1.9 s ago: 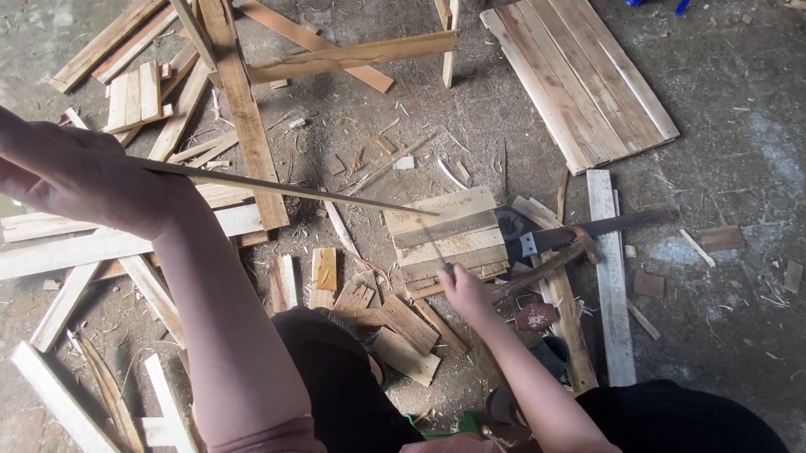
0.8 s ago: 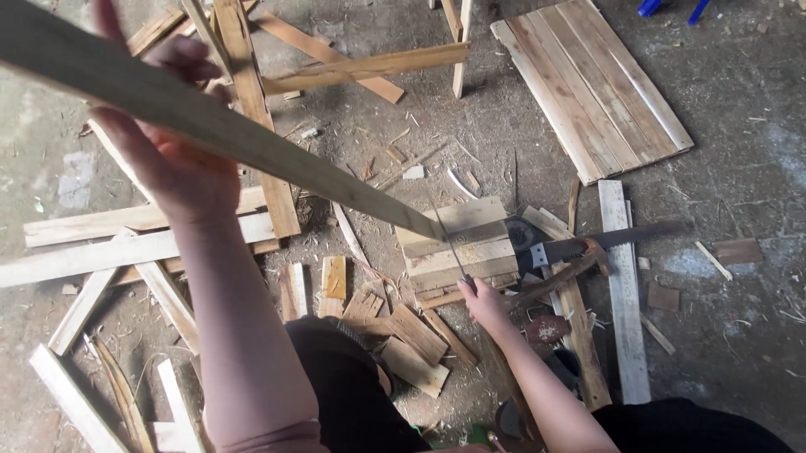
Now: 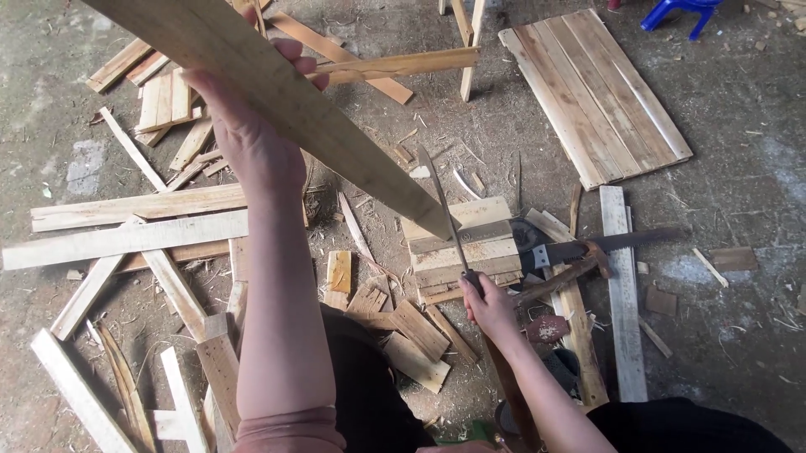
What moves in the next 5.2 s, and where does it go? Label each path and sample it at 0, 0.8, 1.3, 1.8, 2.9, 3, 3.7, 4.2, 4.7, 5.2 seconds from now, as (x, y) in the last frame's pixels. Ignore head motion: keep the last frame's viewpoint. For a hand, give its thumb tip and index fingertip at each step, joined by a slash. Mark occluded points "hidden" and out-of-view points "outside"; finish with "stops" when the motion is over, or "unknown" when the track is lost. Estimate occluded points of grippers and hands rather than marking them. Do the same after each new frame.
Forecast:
long wooden plank: (283, 103) (275, 105) (263, 128) (265, 132) (258, 132) (259, 133) (237, 123) (251, 128) (268, 116) (276, 116)
long-handled curved billhook knife: (472, 279) (467, 280) (417, 284) (429, 284) (524, 281) (501, 302) (476, 273) (488, 285) (485, 273) (445, 279)
left hand: (194, 89)/(245, 12) (214, 56)/(229, 17) (163, 100)/(151, 29) (182, 99)/(158, 39) (81, 120)/(146, 81) (76, 118)/(136, 92) (63, 123)/(114, 91) (95, 108)/(152, 77) (172, 83)/(201, 17) (209, 57)/(215, 27)
right hand: (461, 283)/(459, 291) (457, 283)/(458, 291) (412, 291)/(414, 279) (421, 291)/(427, 292) (518, 292)/(526, 275) (502, 316)/(504, 296) (476, 279)/(480, 260) (483, 293)/(487, 285) (475, 279)/(473, 283) (438, 285)/(436, 278)

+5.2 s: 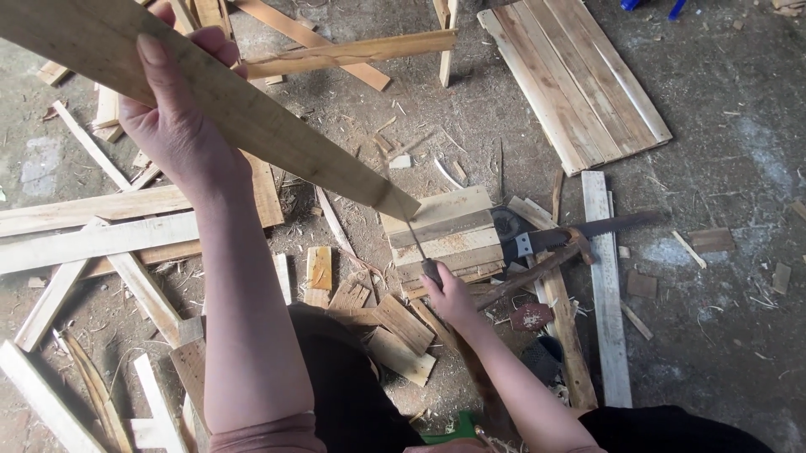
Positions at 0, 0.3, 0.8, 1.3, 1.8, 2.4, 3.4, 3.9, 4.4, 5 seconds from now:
long wooden plank: (237, 111) (228, 108) (249, 102) (255, 121) (244, 110) (228, 111) (273, 130) hidden hidden (276, 59)
long-handled curved billhook knife: (431, 272) (428, 269) (432, 275) (442, 282) (427, 268) (441, 242) (563, 257) (580, 262) stops
reddish-brown sandpaper piece: (531, 317) (531, 317) (531, 317) (531, 317) (531, 317) (531, 317) (531, 317) hidden hidden (509, 189)
left hand: (153, 47)/(160, 13) (128, 43)/(155, 10) (222, 67)/(172, 34) (214, 77)/(179, 54) (173, 47)/(188, 38) (159, 56)/(164, 42) (172, 73)/(195, 61) unknown
right hand: (424, 278)/(422, 270) (421, 279)/(418, 275) (428, 278)/(419, 277) (429, 279)/(430, 266) (420, 281)/(425, 264) (436, 264)/(441, 274) (557, 270)/(565, 277) (517, 293)/(524, 285) (509, 324)/(530, 308) (535, 187)/(537, 173)

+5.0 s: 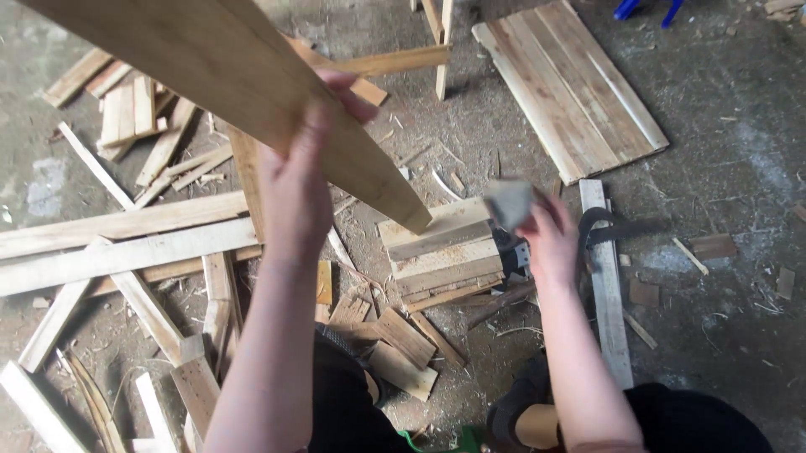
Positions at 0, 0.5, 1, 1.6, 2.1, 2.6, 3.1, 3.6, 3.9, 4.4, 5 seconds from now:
long wooden plank: (271, 94) (398, 57) (368, 61) (236, 117) (207, 164) (207, 159) (214, 142) (257, 122) (266, 104) (276, 96) (274, 96)
reddish-brown sandpaper piece: (509, 204) (492, 161) (473, 152) hidden hidden (380, 215) (394, 222) (396, 207) (399, 194) (417, 217) (398, 203)
left hand: (330, 103)/(346, 86) (455, 145)/(458, 124) (440, 127)/(430, 104) (303, 128)/(336, 121) (182, 143)/(230, 123) (170, 135)/(202, 120) (184, 117)/(227, 95) (273, 182)/(291, 113) (275, 109)/(265, 118) (296, 99)/(311, 89) (329, 112)/(335, 76)
right hand: (535, 201)/(537, 187) (500, 150)/(457, 147) (436, 161)/(417, 122) (414, 204)/(400, 205) (407, 221)/(395, 215) (375, 214)/(363, 199) (388, 213)/(379, 201) (395, 224)/(383, 228) (403, 205)/(372, 183) (415, 216)/(408, 208) (400, 211)/(387, 188)

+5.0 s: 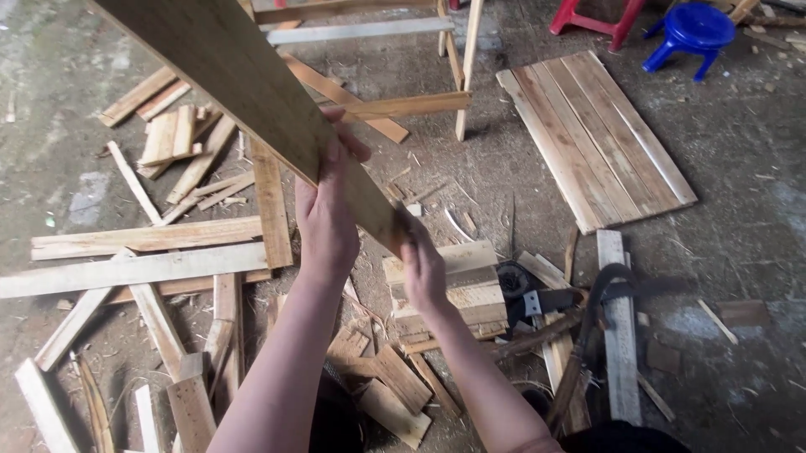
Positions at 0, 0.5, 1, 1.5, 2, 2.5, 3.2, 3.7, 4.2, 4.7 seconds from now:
long wooden plank: (287, 123) (274, 129) (245, 142) (233, 141) (261, 182) (264, 170) (270, 144) (195, 191) (205, 185) (222, 192)
reddish-brown sandpaper piece: (402, 229) (419, 252) (431, 258) (390, 243) (480, 239) (456, 229) (367, 189) (350, 231) (388, 253) (431, 269)
left hand: (336, 141)/(346, 108) (313, 142)/(319, 114) (273, 143)/(295, 120) (261, 140)/(269, 118) (194, 172)/(242, 131) (421, 220)/(424, 229) (279, 162)/(282, 168) (240, 212)/(207, 164) (201, 194)/(173, 167) (188, 186)/(166, 154)
right hand: (405, 236)/(395, 212) (416, 260)/(414, 245) (420, 252)/(417, 244) (388, 254)/(384, 234) (508, 233)/(487, 219) unknown

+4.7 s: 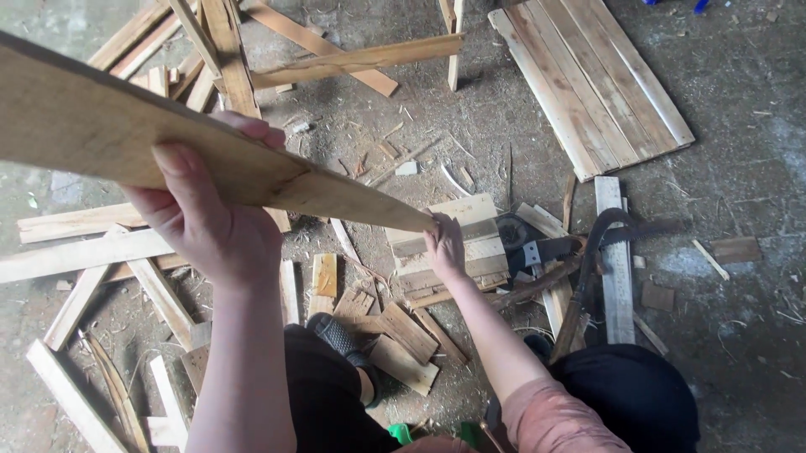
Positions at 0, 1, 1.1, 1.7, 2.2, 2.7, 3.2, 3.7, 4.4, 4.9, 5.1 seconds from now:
long wooden plank: (214, 161) (164, 122) (170, 129) (177, 120) (163, 111) (179, 117) (180, 121) (211, 130) (182, 140) (188, 133) (177, 133)
reddish-brown sandpaper piece: (435, 230) (401, 216) (401, 216) (404, 215) (406, 214) (398, 212) (403, 206) (402, 195) (404, 201) (398, 201) (434, 217)
left hand: (177, 156)/(147, 121) (112, 120)/(99, 90) (123, 124)/(110, 96) (124, 113)/(104, 78) (106, 106)/(82, 64) (139, 112)/(109, 72) (220, 138)/(203, 71) (285, 146)/(252, 117) (189, 119)/(189, 85) (188, 116)/(165, 77) (189, 120)/(168, 80)
right hand: (419, 224)/(419, 207) (400, 213)/(393, 198) (421, 221)/(419, 213) (424, 215)/(423, 221) (406, 210)/(401, 216) (396, 208)/(384, 188) (412, 220)/(389, 196) (391, 213)/(395, 168) (400, 206)/(387, 193) (398, 209)/(384, 189) (430, 209)/(419, 214)

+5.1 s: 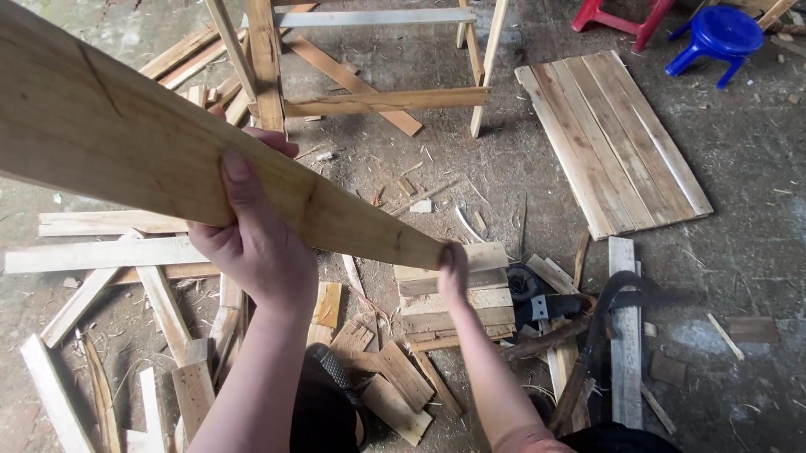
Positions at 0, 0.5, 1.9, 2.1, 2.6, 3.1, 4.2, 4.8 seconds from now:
long wooden plank: (227, 170) (226, 165) (244, 167) (241, 161) (237, 170) (238, 175) (254, 179) (260, 189)
reddish-brown sandpaper piece: (446, 255) (427, 248) (458, 258) (430, 251) (430, 252) (430, 253) (419, 245) (442, 256)
left hand: (240, 161)/(227, 122) (220, 149)/(194, 104) (242, 146)/(236, 117) (249, 146)/(230, 102) (244, 149)/(223, 109) (215, 143)/(171, 99) (299, 186)/(286, 134) (236, 192)/(213, 124)
right hand: (442, 248)/(431, 251) (429, 249)/(416, 233) (455, 250)/(446, 252) (421, 242)/(418, 235) (461, 248)/(450, 256) (429, 253)/(419, 226) (411, 249)/(416, 210) (437, 263)/(432, 240)

